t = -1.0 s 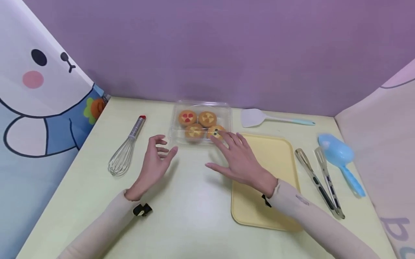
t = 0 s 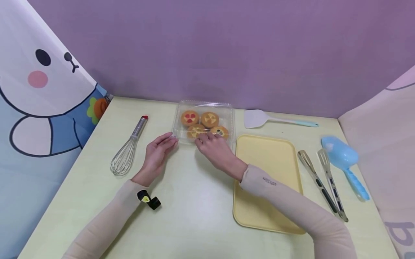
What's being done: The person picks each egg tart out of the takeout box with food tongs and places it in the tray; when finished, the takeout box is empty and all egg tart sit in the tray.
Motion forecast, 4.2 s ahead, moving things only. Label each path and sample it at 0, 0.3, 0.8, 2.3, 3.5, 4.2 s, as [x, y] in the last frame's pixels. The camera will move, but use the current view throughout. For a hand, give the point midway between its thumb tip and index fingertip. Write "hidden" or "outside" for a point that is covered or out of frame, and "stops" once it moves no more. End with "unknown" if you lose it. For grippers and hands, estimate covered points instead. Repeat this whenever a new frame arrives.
clear plastic takeout box: [204, 124] [204, 124] [204, 125] [203, 127] [200, 155] [200, 155]
egg tart with yellow fruit: [196, 132] [196, 132] [196, 132] [196, 134] [190, 170] [190, 171]
egg tart with red fruit: [190, 118] [190, 118] [190, 118] [189, 119] [184, 152] [184, 152]
egg tart with orange fruit: [209, 119] [209, 119] [209, 119] [209, 121] [206, 153] [206, 155]
egg tart with blueberries: [219, 132] [219, 132] [219, 132] [218, 135] [215, 173] [216, 175]
left hand: [172, 137] [172, 137] [173, 137] [173, 121] [166, 151] [165, 151]
right hand: [202, 141] [201, 140] [201, 138] [235, 111] [236, 110] [234, 118]

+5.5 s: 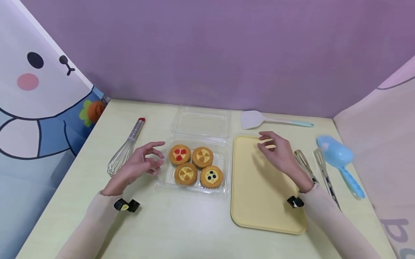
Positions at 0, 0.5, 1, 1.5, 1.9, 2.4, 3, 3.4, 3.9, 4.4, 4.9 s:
metal food tongs: [323, 181] [323, 181] [323, 181] [321, 181] [320, 181] [319, 179] [305, 167] [286, 161] [258, 152] [231, 151] [211, 147]
right hand: [258, 139] [286, 153] [319, 170] [317, 173] [315, 168] [315, 167] [299, 160] [276, 155] [243, 153] [218, 157] [199, 156]

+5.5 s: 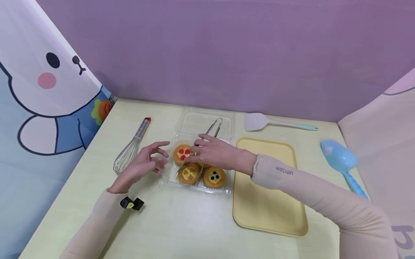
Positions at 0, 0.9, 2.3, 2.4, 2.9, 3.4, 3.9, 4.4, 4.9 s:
metal food tongs: [205, 147] [205, 148] [254, 141] [261, 140] [276, 140] stops
egg tart with yellow fruit: [189, 173] [188, 173] [224, 156] [230, 154] [247, 151] stops
right hand: [194, 159] [196, 158] [244, 143] [251, 142] [268, 140] [265, 140] [264, 140] [266, 141] [262, 142]

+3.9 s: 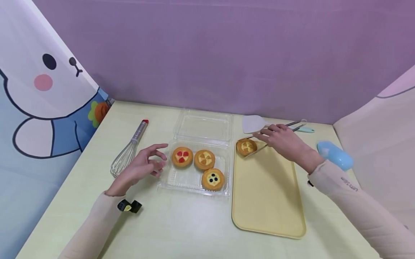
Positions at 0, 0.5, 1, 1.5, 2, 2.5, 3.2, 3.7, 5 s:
metal food tongs: [274, 135] [274, 137] [274, 135] [242, 142] [216, 149] [208, 151] [207, 157] [206, 160] [252, 151]
egg tart with red fruit: [182, 157] [182, 157] [182, 157] [182, 157] [182, 157] [182, 158] [182, 166] [181, 172] [217, 154]
right hand: [263, 136] [266, 137] [262, 138] [229, 145] [203, 151] [197, 151] [194, 159] [195, 162] [235, 152]

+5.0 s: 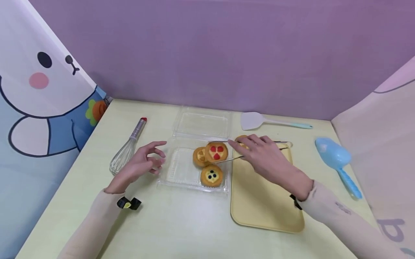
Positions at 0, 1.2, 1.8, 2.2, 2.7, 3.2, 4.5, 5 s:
metal food tongs: [251, 148] [313, 155] [309, 154] [310, 154] [310, 155] [305, 152] [232, 140] [225, 143]
egg tart with red fruit: [217, 152] [279, 151] stops
right hand: [234, 150] [297, 154] [293, 154] [295, 153] [295, 153] [288, 150] [225, 140] [215, 145]

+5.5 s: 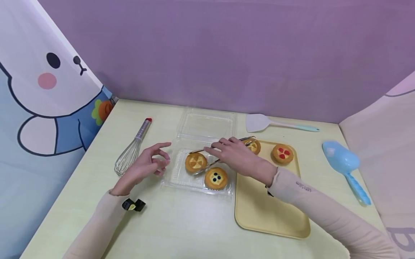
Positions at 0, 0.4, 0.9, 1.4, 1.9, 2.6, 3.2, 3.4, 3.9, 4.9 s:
metal food tongs: [222, 153] [220, 153] [217, 157] [217, 156] [231, 156] [277, 153] [289, 172] [287, 174] [286, 173] [290, 173]
egg tart with orange fruit: [196, 163] [195, 164] [191, 167] [192, 166] [200, 160] [242, 149] [253, 168] [251, 170] stops
right hand: [213, 154] [210, 156] [207, 157] [209, 157] [218, 157] [262, 153] [272, 171] [270, 173] [270, 173] [274, 172]

